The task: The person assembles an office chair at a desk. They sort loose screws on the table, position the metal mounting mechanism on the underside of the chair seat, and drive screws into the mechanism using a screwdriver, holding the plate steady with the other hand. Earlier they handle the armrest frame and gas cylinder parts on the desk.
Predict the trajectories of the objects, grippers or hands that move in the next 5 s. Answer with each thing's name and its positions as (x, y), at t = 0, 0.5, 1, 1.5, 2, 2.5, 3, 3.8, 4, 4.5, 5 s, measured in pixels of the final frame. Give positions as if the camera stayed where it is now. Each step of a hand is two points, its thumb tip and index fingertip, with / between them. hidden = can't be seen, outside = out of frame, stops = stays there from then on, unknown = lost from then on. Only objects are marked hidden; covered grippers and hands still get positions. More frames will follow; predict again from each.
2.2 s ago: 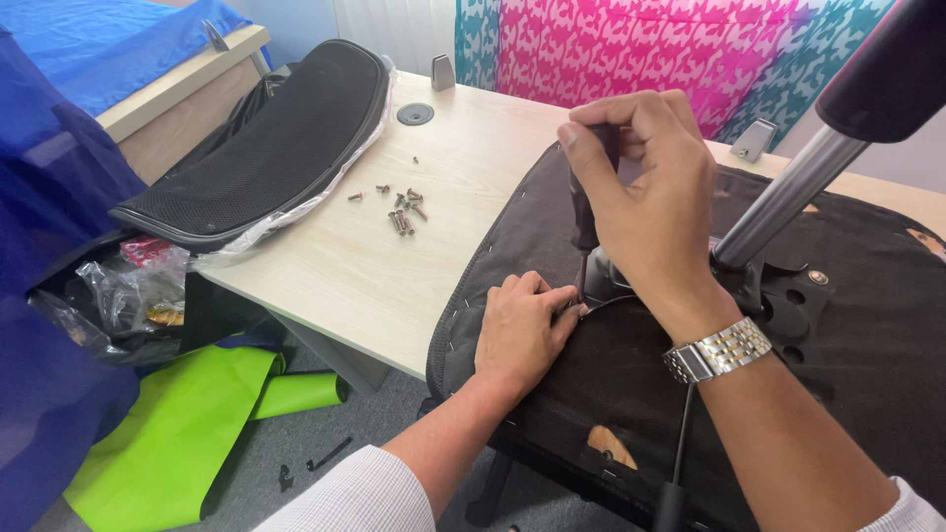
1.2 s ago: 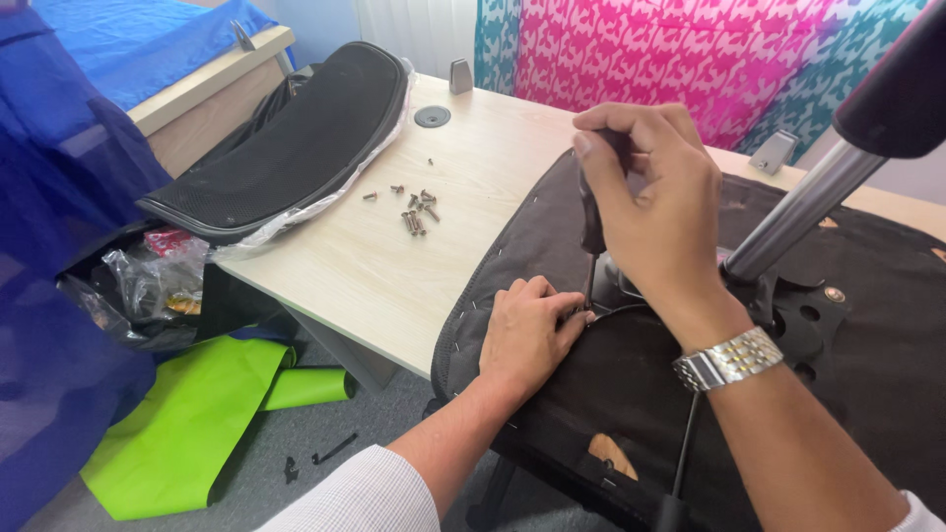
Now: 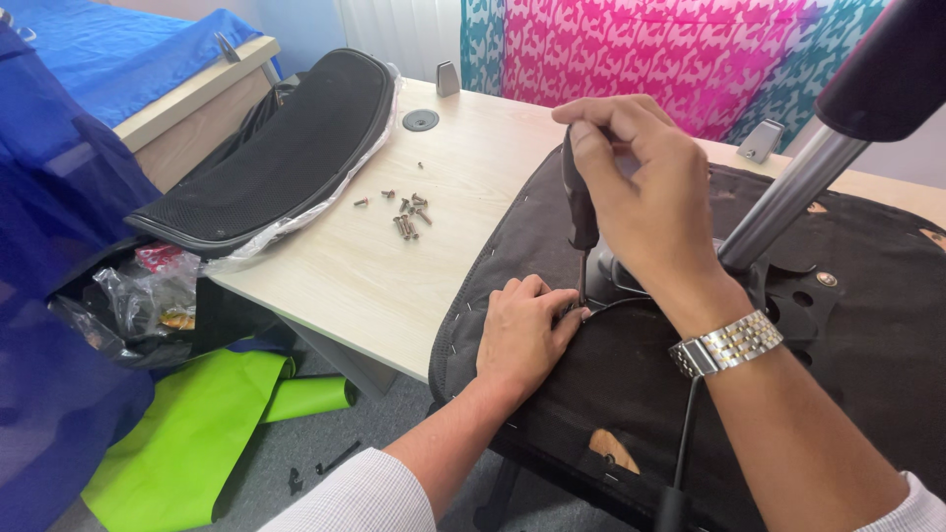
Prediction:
right hand: (568, 131)/(561, 117) (574, 130)/(588, 114) (596, 129)/(594, 119) (584, 128)/(580, 115) (580, 131)/(582, 118) (591, 128)/(582, 110) (592, 123)/(608, 103) (569, 131)/(586, 111) (567, 140)/(569, 123) (560, 152)/(564, 136) (568, 147)/(577, 131)

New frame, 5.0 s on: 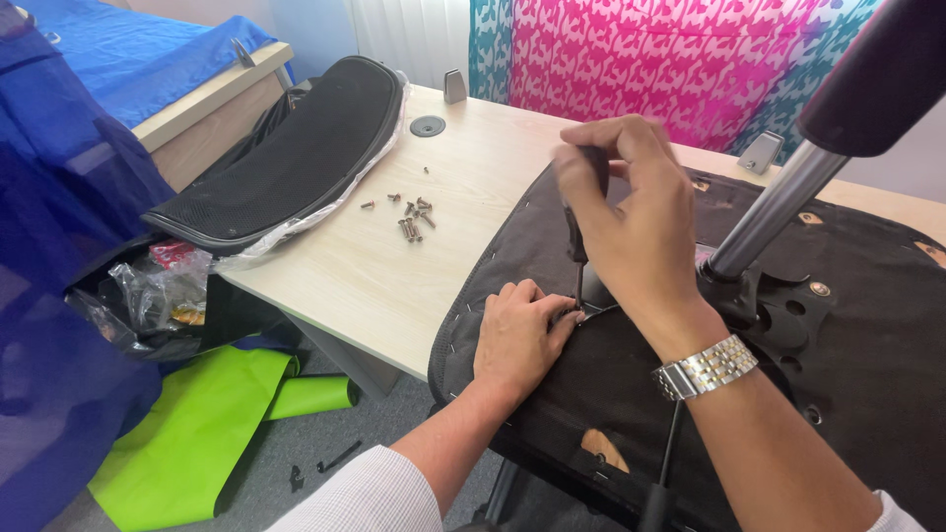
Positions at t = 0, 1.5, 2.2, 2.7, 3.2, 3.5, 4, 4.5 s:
black-handled screwdriver: (575, 228) (598, 224) (612, 219) (620, 215) (628, 217) (630, 220) (620, 222) (614, 226)
left hand: (579, 316)/(572, 307) (587, 317)/(583, 309) (596, 317)/(594, 305) stops
right hand: (566, 155)/(576, 139) (590, 150)/(607, 132) (622, 141)/(629, 122) (630, 141)/(631, 122) (652, 130)/(645, 119) (645, 143)/(653, 120) (637, 147)/(642, 126) (627, 148)/(632, 138)

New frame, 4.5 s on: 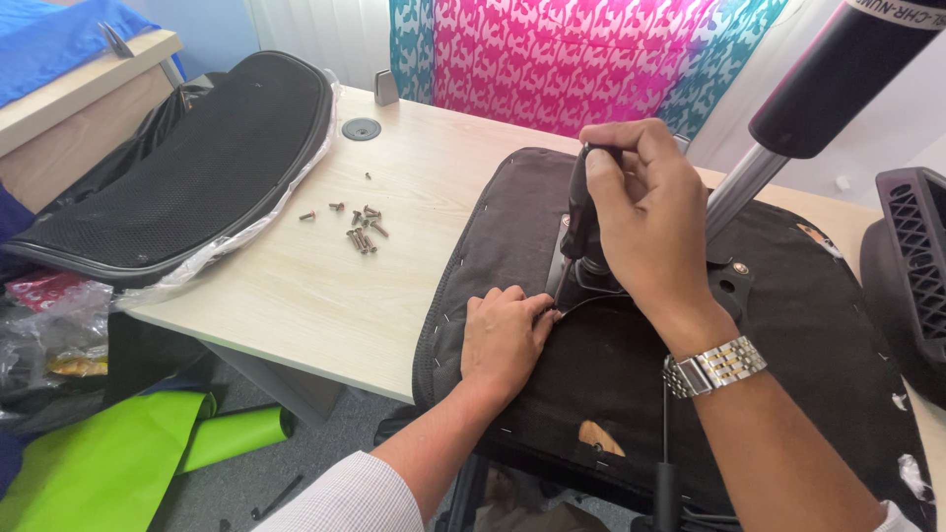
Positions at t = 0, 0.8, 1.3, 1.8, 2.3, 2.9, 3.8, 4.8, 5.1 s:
right hand: (588, 151)/(589, 141) (588, 149)/(589, 133) (586, 153)/(590, 135) (582, 159)/(599, 136) (585, 157)/(601, 139) (577, 166)/(579, 130) (580, 157)/(598, 140) (581, 160)/(594, 133) (570, 158)/(591, 143)

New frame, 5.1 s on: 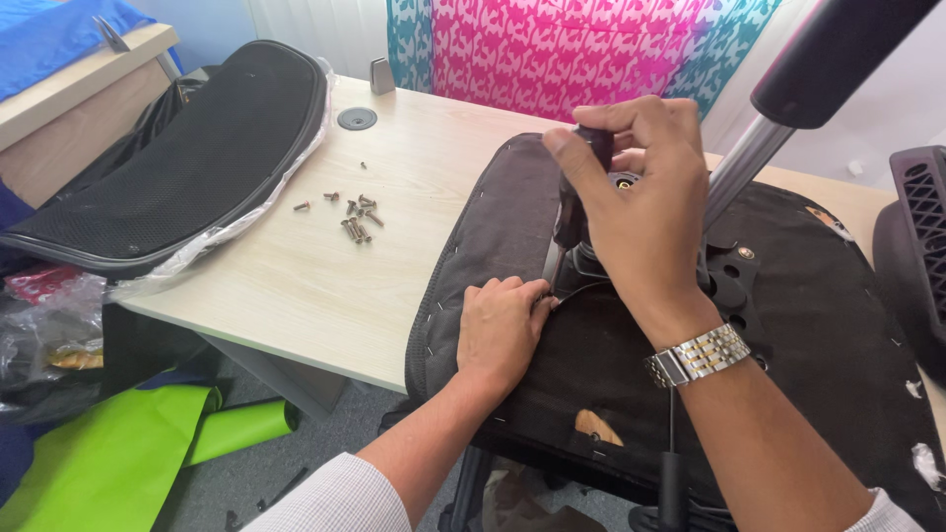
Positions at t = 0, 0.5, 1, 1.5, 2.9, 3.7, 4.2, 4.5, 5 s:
black-handled screwdriver: (569, 214) (574, 218) (577, 215) (581, 212) (589, 206) (594, 218) (592, 215) (592, 207) (588, 215)
right hand: (560, 135)/(582, 119) (564, 146)/(583, 125) (567, 148)/(588, 117) (576, 139)/(596, 111) (610, 88)/(596, 127) (605, 80)/(606, 154) (602, 95)/(599, 142) (612, 87)/(599, 131) (585, 78)/(589, 147)

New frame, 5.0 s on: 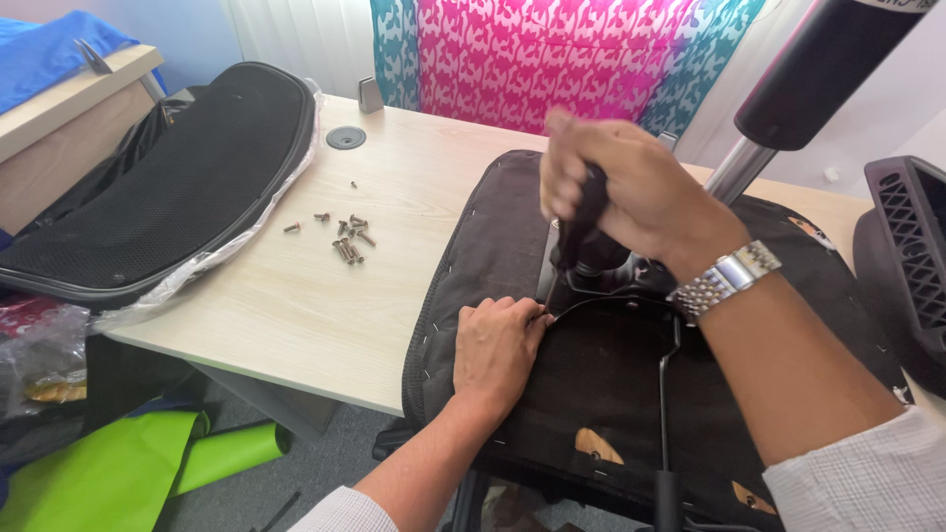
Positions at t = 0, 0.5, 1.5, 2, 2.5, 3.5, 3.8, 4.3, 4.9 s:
right hand: (567, 102)/(574, 167) (590, 82)/(592, 151) (575, 106)/(593, 178) (541, 136)/(568, 138) (545, 163)/(546, 147) (552, 155)/(569, 137) (568, 149)/(579, 135) (561, 161)/(594, 139) (569, 155)/(583, 143)

